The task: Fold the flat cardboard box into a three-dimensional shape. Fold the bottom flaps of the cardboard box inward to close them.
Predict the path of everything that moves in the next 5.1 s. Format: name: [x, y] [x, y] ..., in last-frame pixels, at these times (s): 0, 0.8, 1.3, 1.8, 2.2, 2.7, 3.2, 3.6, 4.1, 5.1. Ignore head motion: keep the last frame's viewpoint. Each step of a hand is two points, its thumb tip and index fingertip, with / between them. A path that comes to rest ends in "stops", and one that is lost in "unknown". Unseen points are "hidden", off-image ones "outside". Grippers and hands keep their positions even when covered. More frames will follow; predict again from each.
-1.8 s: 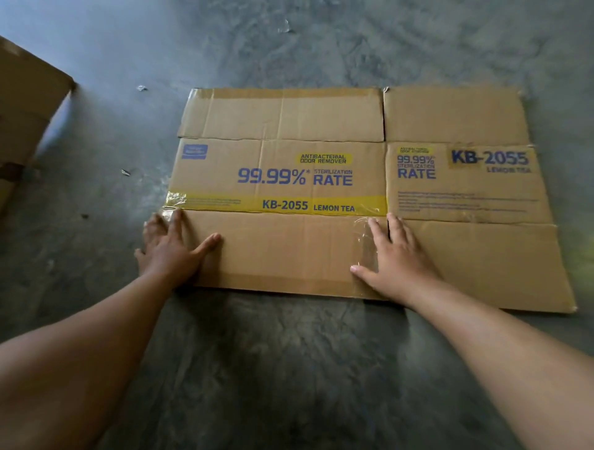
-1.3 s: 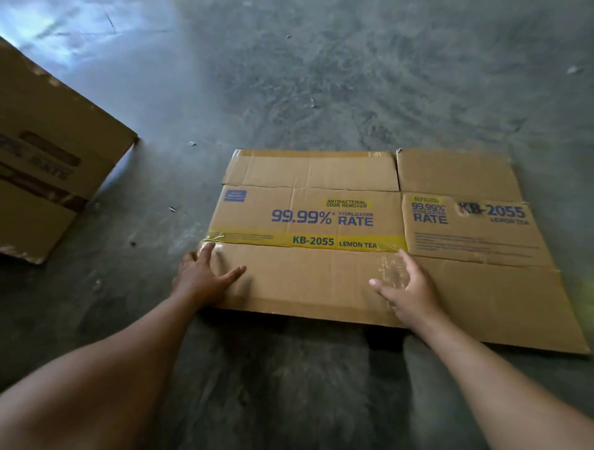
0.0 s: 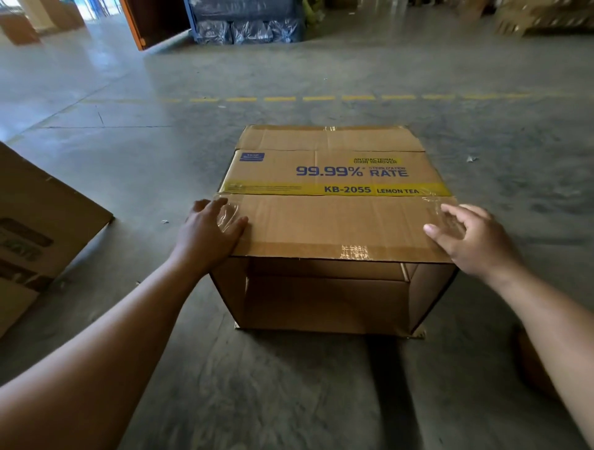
cardboard box with blue print and yellow stripe: [329, 227] [333, 234] [324, 229] [334, 232] [338, 172] [354, 230] [355, 211] [332, 214] [317, 212] [344, 220]
left hand: [245, 216]/[227, 199] [231, 255]/[193, 225] [223, 292]/[229, 280] [210, 232]/[216, 214] [185, 132]/[184, 117] [187, 123]/[189, 127] [220, 101]/[222, 111] [242, 145]/[244, 135] [272, 180]/[257, 154] [270, 202]/[263, 173]
right hand: [425, 228]/[441, 208] [447, 256]/[477, 229] [419, 297]/[424, 280] [448, 241]/[447, 243] [490, 131]/[495, 146] [486, 121]/[466, 112] [433, 117]/[439, 90] [316, 110]/[330, 74] [310, 110]/[334, 74] [369, 126]/[378, 76]

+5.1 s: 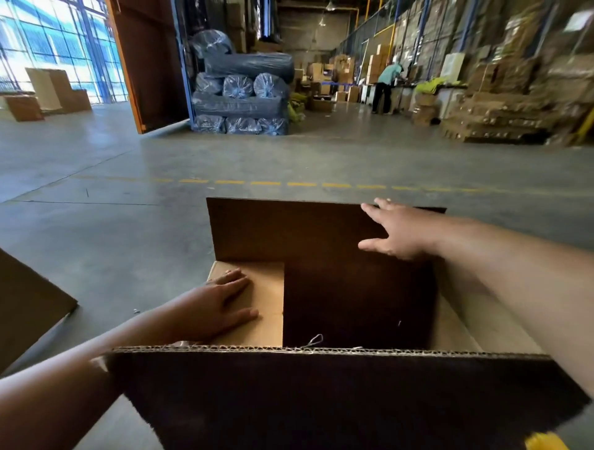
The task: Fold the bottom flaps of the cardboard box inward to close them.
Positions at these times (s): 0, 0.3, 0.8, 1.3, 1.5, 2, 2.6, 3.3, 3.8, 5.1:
cardboard box with blue print and yellow stripe: [339, 339] [351, 337] [361, 342] [357, 345] [360, 351] [351, 362] [358, 376] [338, 363] [351, 367] [326, 364]
left hand: [261, 314]/[253, 275] [296, 240]/[267, 244] [375, 219]/[355, 192] [377, 223]/[357, 192] [383, 227]/[361, 195] [378, 222]/[356, 189] [331, 331]/[306, 273] [309, 331]/[291, 290] [299, 317]/[276, 265] [382, 336]/[358, 293]
right hand: [357, 241]/[363, 197] [456, 222]/[454, 205] [422, 290]/[404, 262] [397, 325]/[396, 282] [408, 329]/[402, 286] [453, 313]/[434, 282] [436, 346]/[383, 279] [360, 342]/[361, 301] [369, 227]/[378, 217] [425, 325]/[433, 295]

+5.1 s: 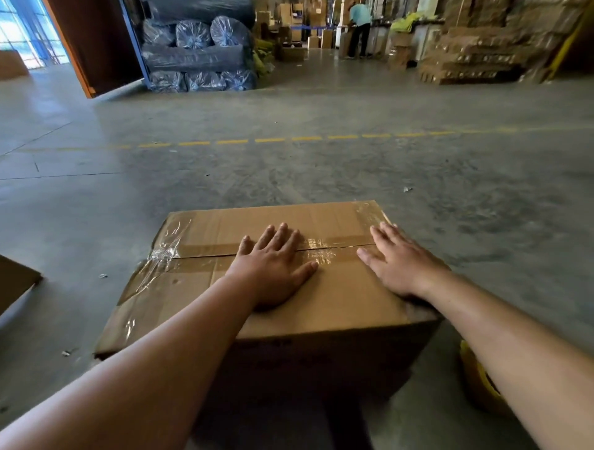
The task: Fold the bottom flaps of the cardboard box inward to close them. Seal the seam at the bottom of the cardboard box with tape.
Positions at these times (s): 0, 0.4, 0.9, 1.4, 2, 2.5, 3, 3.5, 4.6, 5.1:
cardboard box with blue print and yellow stripe: [278, 297] [263, 291] [283, 299] stops
yellow tape dispenser with clear tape: [480, 379] [480, 379] [485, 359] [478, 334] [367, 197] [216, 213] [157, 211] [163, 215] [175, 221] [173, 220]
left hand: [316, 261]/[299, 228] [387, 254]/[372, 223] [406, 267]/[383, 228] [407, 264]/[383, 226] [349, 258]/[333, 226] [152, 224]/[158, 225] [140, 201]/[176, 220] [154, 221]/[157, 226] [147, 231]/[158, 233] [146, 222]/[148, 230]
right hand: [358, 248]/[371, 223] [414, 244]/[400, 243] [463, 378]/[486, 353] [472, 340]/[482, 325] [386, 163]/[382, 169] [237, 178]/[230, 182] [186, 176]/[178, 178] [191, 181]/[183, 185] [185, 226]/[177, 190] [191, 219]/[180, 189]

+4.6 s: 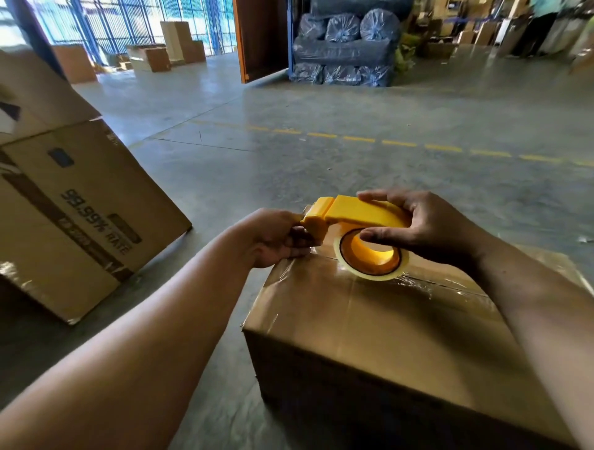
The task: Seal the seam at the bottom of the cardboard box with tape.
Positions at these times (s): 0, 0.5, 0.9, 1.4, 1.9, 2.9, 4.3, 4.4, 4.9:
yellow tape dispenser with clear tape: [364, 232] [366, 231] [412, 241] [430, 252] [427, 253] [424, 255] [540, 288] [540, 286] outside
left hand: [306, 224]/[317, 229] [307, 215]/[307, 223] [287, 221]/[287, 227] [278, 236]/[277, 245] [291, 252]/[292, 263] [377, 294]/[344, 224] [456, 328]/[422, 256] [453, 328]/[422, 256] [425, 319]/[401, 250]
right hand: [363, 236]/[355, 194] [373, 231]/[360, 193] [428, 238]/[402, 201] [436, 247]/[416, 212] [430, 245]/[413, 212] [429, 260]/[406, 220] [549, 288]/[498, 239] [551, 286]/[502, 238] outside/[588, 258]

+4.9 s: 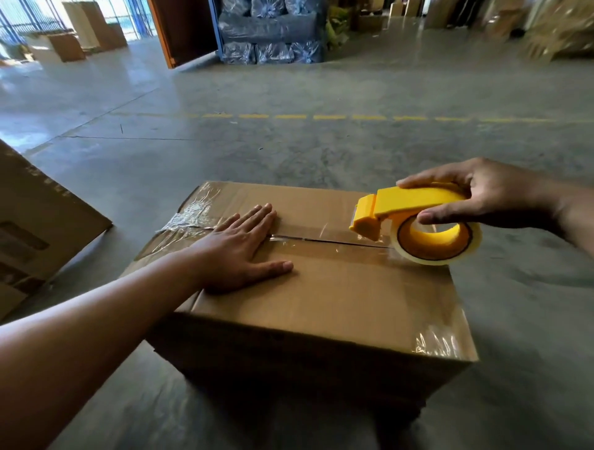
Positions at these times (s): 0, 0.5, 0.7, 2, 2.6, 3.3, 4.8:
yellow tape dispenser with clear tape: [420, 221] [429, 227] [427, 226] [434, 232] [463, 237] [478, 272] [478, 223]
left hand: [287, 264]/[277, 208] [315, 269]/[294, 209] [358, 274]/[332, 212] [331, 264]/[310, 205] [375, 278]/[357, 214] [370, 282]/[355, 217] [396, 203]/[387, 195]
right hand: [428, 222]/[396, 185] [428, 227]/[396, 189] [426, 226]/[397, 188] [427, 236]/[407, 196] [467, 240]/[439, 201] [485, 279]/[459, 233] [469, 228]/[475, 181]

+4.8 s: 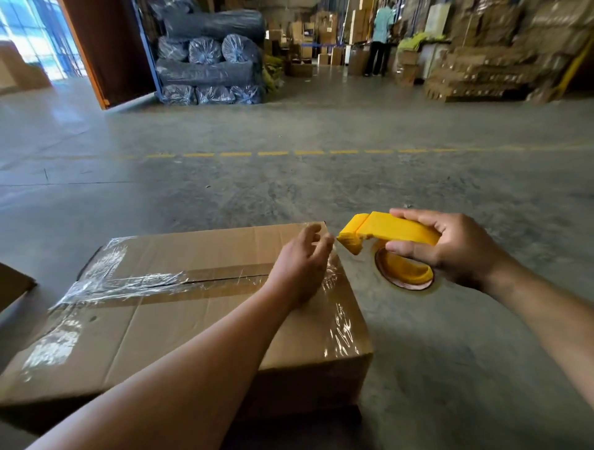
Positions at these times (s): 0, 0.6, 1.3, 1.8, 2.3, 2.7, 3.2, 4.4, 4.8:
yellow tape dispenser with clear tape: [394, 245] [359, 256] [343, 221] [317, 214] [324, 252] [325, 252] [314, 254] [328, 301] [332, 315]
left hand: [331, 233]/[325, 227] [297, 241]/[314, 262] [309, 212]/[314, 218] [301, 206]/[308, 207] [303, 207]/[304, 210] [309, 213]/[309, 216] [300, 224]/[301, 225] [311, 219]/[312, 215] [318, 256]/[321, 241]
right hand: [387, 250]/[387, 211] [363, 267]/[346, 218] [334, 225]/[352, 188] [306, 203]/[336, 182] [304, 243]/[343, 221] [302, 246]/[344, 220] [297, 246]/[335, 223] [308, 286]/[347, 257] [311, 307]/[351, 284]

